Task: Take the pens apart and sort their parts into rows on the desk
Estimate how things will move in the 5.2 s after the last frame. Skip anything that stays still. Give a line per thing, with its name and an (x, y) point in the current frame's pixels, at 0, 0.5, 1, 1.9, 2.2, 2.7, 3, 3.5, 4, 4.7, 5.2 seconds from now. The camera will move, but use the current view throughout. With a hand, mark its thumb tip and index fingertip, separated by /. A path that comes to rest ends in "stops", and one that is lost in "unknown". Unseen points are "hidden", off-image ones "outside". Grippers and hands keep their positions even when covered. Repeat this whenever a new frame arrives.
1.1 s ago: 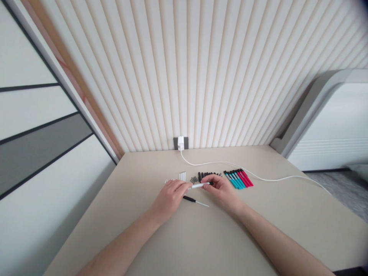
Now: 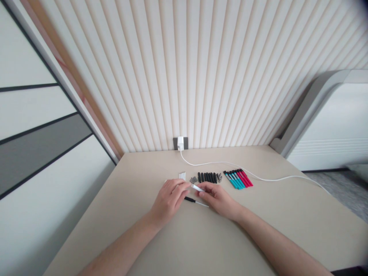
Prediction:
white pen barrel with black clip: (199, 189) (211, 175) (211, 176) (201, 187) (200, 191) (199, 192) (199, 191) stops
black pen grip with refill: (190, 199) (193, 201) (183, 182) (188, 190) (189, 194) (188, 193) (187, 192) (187, 190) (188, 189) stops
left hand: (186, 192)/(191, 186) (194, 203)/(193, 201) (182, 185)/(186, 181) (187, 192)/(190, 189) (190, 196)/(191, 193) (189, 195)/(191, 193) (188, 195)/(188, 188) (188, 192)/(187, 191) stops
right hand: (200, 193)/(195, 192) (212, 177)/(206, 175) (213, 179)/(208, 177) (206, 189)/(199, 187) (204, 193)/(197, 191) (203, 195)/(197, 194) (203, 193)/(198, 192) (204, 191)/(199, 188) stops

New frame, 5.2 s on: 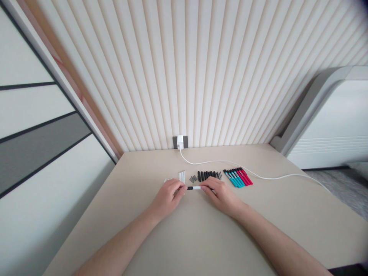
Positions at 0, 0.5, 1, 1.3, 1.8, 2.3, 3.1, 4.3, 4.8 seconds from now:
white pen barrel with black clip: (198, 188) (198, 187) (198, 188) (200, 188) (194, 191) (185, 200) hidden hidden (185, 186)
black pen grip with refill: (189, 188) (187, 187) (187, 187) (187, 186) (186, 182) (184, 177) (190, 184) (195, 189) (199, 184)
left hand: (186, 189)/(186, 190) (187, 190)/(186, 191) (187, 190)/(187, 190) (187, 188)/(186, 186) (187, 182)/(189, 183) (188, 184)/(190, 180) (185, 189)/(189, 185) (188, 193)/(193, 189) (182, 189)/(183, 187)
right hand: (204, 188)/(199, 189) (204, 188)/(199, 188) (203, 189)/(198, 190) (203, 191)/(196, 189) (195, 197)/(192, 197) (200, 192)/(197, 192) (220, 178)/(218, 179) (200, 191)/(197, 190) (203, 186)/(200, 184)

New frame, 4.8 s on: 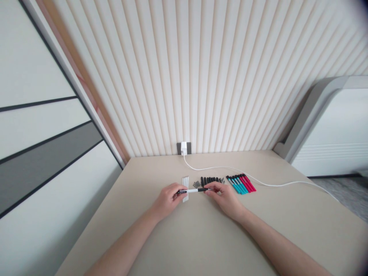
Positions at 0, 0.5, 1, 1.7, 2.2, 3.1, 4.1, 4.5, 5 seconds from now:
black pen grip with refill: (202, 189) (201, 190) (202, 189) (201, 189) (201, 189) (202, 190) (194, 199) (193, 208) (193, 213)
small metal pen tip: (209, 189) (207, 190) (208, 189) (207, 189) (207, 189) (208, 189) (200, 209) (196, 218) (194, 222)
left hand: (186, 194)/(187, 191) (183, 191)/(186, 189) (184, 193)/(186, 191) (183, 191)/(185, 189) (183, 191)/(185, 189) (184, 193)/(186, 191) (183, 184)/(177, 174) (192, 193)/(183, 175) (194, 196)/(186, 177)
right hand: (207, 191)/(204, 189) (207, 192)/(203, 185) (208, 189)/(208, 194) (208, 189)/(207, 195) (209, 188)/(208, 193) (208, 190)/(208, 198) (198, 207)/(206, 217) (198, 209)/(205, 217) (204, 199)/(209, 211)

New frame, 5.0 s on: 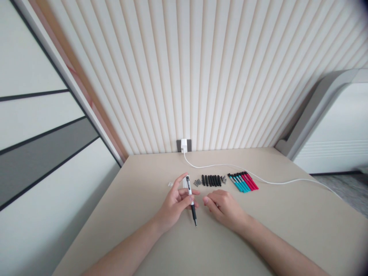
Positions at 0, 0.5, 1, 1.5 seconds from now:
black pen grip with refill: (194, 212) (194, 217) (194, 220) (198, 205)
small metal pen tip: (195, 222) (195, 228) (194, 231) hidden
left hand: (195, 195)/(186, 175) (197, 199)/(192, 180) (196, 200)/(190, 178) (194, 200)/(191, 182)
right hand: (205, 199)/(210, 210) (204, 200)/(210, 211) (203, 201)/(208, 213) (198, 210)/(195, 206)

